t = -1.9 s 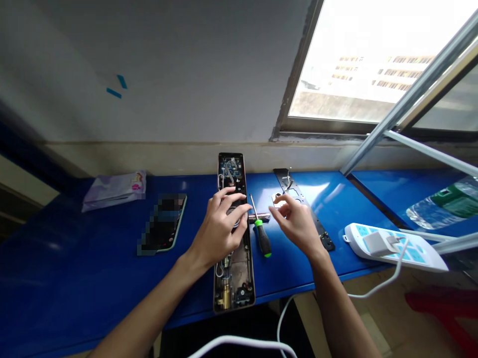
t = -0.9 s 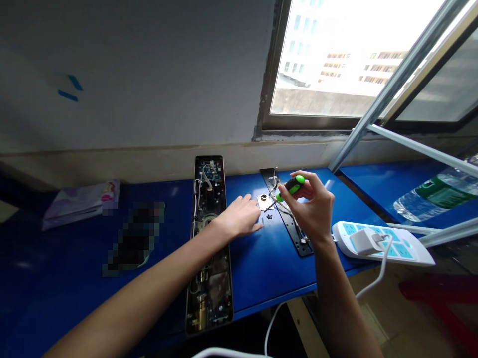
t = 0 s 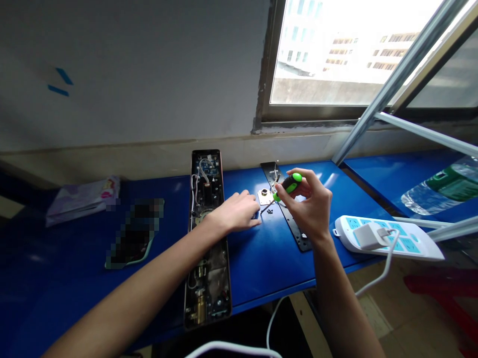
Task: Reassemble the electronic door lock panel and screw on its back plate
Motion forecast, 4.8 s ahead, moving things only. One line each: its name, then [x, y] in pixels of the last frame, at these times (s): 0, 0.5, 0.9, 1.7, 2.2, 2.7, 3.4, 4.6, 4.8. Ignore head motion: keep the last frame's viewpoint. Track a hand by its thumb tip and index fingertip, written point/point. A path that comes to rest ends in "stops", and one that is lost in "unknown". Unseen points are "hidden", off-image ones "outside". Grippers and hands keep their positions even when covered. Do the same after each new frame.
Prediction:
green and black screwdriver: [284, 191] [304, 185] [301, 183] [299, 189] hidden hidden hidden hidden hidden
small black screw: [260, 212] [260, 206] [262, 206] [250, 210] [206, 228] hidden hidden hidden hidden
left hand: [260, 223]/[254, 220] [258, 215]/[258, 210] [264, 211]/[263, 210] [256, 219]/[248, 217] [209, 242]/[206, 231] [203, 257]/[201, 237] [195, 253]/[184, 219] [208, 264]/[199, 221] [207, 264]/[201, 224]
right hand: [278, 186]/[287, 178] [293, 178]/[310, 166] [294, 177]/[311, 165] [287, 184]/[317, 160] [196, 213]/[185, 165] [163, 240]/[132, 210] [146, 247]/[112, 223] [161, 232]/[129, 215] [157, 242]/[116, 232]

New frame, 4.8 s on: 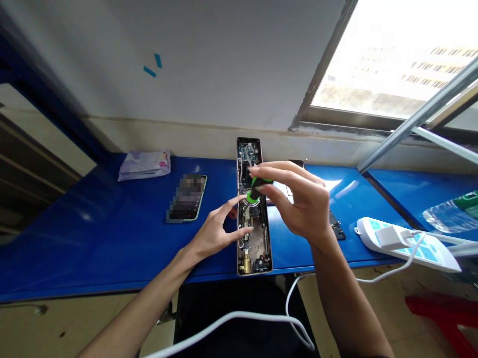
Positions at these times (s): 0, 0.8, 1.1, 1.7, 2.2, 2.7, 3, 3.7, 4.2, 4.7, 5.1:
green and black screwdriver: [256, 190] [242, 190] [304, 166] [310, 177] [310, 171] [329, 160] [331, 158] [323, 169] [314, 174] [288, 189] [284, 189]
small black screw: hidden hidden hidden [288, 207] [285, 206] [275, 195] [268, 198] [264, 200] [265, 204] [265, 207] hidden
left hand: [250, 229]/[245, 197] [247, 227]/[243, 200] [249, 223]/[245, 190] [276, 210]/[280, 196] [275, 210]/[279, 191] [277, 197]/[278, 190] [272, 199]/[272, 199] [267, 203]/[266, 202] [269, 210]/[268, 204] [266, 224]/[263, 209] [255, 219]/[258, 203]
right hand: [261, 187]/[247, 172] [243, 198]/[224, 177] [295, 176]/[331, 134] [306, 176]/[312, 161] [307, 170]/[312, 157] [321, 162]/[351, 136] [323, 157]/[358, 130] [319, 157]/[353, 145] [304, 182]/[345, 141] [280, 195]/[290, 167] [289, 195]/[288, 166]

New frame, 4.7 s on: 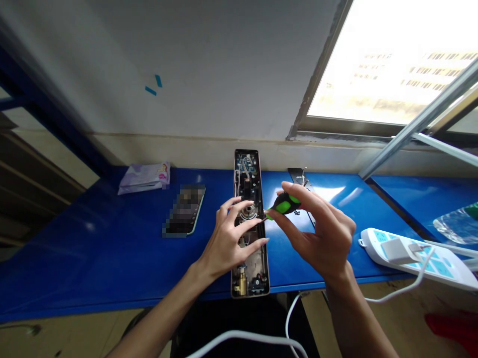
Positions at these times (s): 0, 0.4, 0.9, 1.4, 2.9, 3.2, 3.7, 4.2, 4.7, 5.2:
green and black screwdriver: [279, 206] [275, 206] [278, 210] [275, 202] [274, 202] [276, 204] [273, 206] [322, 195] [307, 199] [321, 199]
small black screw: [290, 218] [290, 218] [290, 218] [290, 218] [290, 218] [290, 218] [290, 218] [290, 218] [287, 230] [266, 223]
left hand: [263, 238]/[261, 222] [252, 233]/[255, 216] [250, 233]/[251, 211] [251, 234]/[251, 212] [251, 234]/[251, 212] [250, 234]/[251, 212] [250, 234]/[251, 212] [271, 228]/[274, 210] [275, 226]/[283, 212] [262, 230]/[266, 223]
right hand: [273, 210]/[279, 185] [282, 212]/[277, 185] [278, 204]/[279, 184] [287, 196]/[273, 176] [281, 198]/[272, 172] [275, 202]/[271, 176] [274, 209]/[265, 180] [318, 195]/[321, 174] [303, 199]/[302, 184] [314, 200]/[338, 172]

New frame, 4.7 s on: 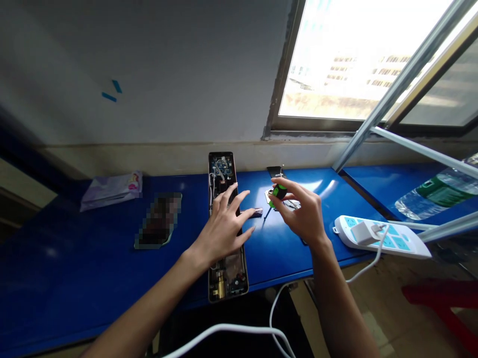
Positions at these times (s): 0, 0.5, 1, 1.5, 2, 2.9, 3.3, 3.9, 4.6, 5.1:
green and black screwdriver: [276, 196] [272, 195] [242, 198] [208, 205] [186, 211] [187, 205] [192, 205] [199, 204] [196, 206] [210, 201]
small black screw: [262, 228] [239, 223] [224, 229] hidden hidden hidden hidden hidden hidden hidden
left hand: [252, 225]/[258, 211] [237, 230]/[240, 224] [229, 232]/[226, 232] [223, 237]/[221, 223] [220, 235]/[218, 219] [221, 234]/[208, 203] [219, 235]/[208, 203] [207, 224]/[206, 205] [211, 226]/[209, 207] [212, 225]/[210, 207]
right hand: [273, 196]/[270, 181] [269, 196]/[284, 167] [244, 205]/[253, 169] [218, 210]/[204, 181] [204, 210]/[178, 184] [212, 194]/[186, 172] [217, 192]/[190, 171] [206, 194]/[194, 176] [209, 198]/[193, 177] [216, 193]/[207, 173]

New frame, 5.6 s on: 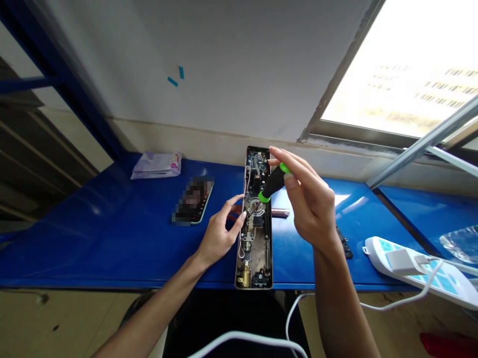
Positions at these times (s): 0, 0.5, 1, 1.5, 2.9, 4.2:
green and black screwdriver: [270, 187] [268, 191] [266, 194] [327, 184] [284, 230] [284, 230]
square metal plate with round hole: [298, 200] [298, 200] [298, 200] [298, 200] [295, 195] [257, 213]
left hand: [246, 214]/[244, 197] [246, 214]/[244, 197] [246, 214]/[243, 196] [244, 206]/[246, 190] [292, 199]/[294, 199] [263, 177]/[273, 175]
right hand: [283, 181]/[272, 154] [275, 188]/[269, 161] [260, 196]/[258, 172] [332, 180]/[347, 190] [295, 187]/[296, 180] [257, 209]/[254, 205]

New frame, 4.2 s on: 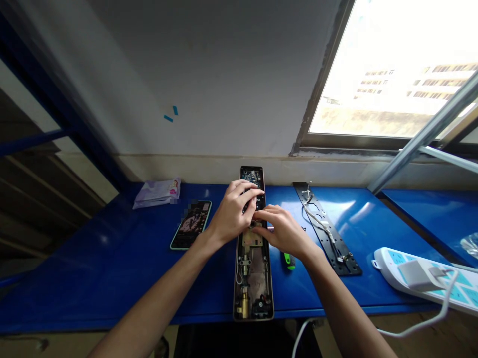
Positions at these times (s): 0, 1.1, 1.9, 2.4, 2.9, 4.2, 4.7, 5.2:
white wrapped cable harness: [317, 221] [313, 214] [285, 202] [298, 198] [290, 207] [267, 221] [271, 230] [271, 230]
left hand: [254, 197]/[265, 194] [293, 212]/[299, 210] [264, 174]/[270, 174] [254, 172]/[255, 158] [248, 183]/[246, 169] [251, 183]/[248, 170] [251, 180]/[254, 169] [315, 209]/[318, 210]
right hand: [253, 229]/[249, 225] [307, 213]/[311, 208] [283, 180]/[280, 170] [262, 175]/[260, 176] [263, 186]/[260, 185] [264, 191]/[259, 190] [271, 188]/[266, 184] [312, 216]/[323, 212]

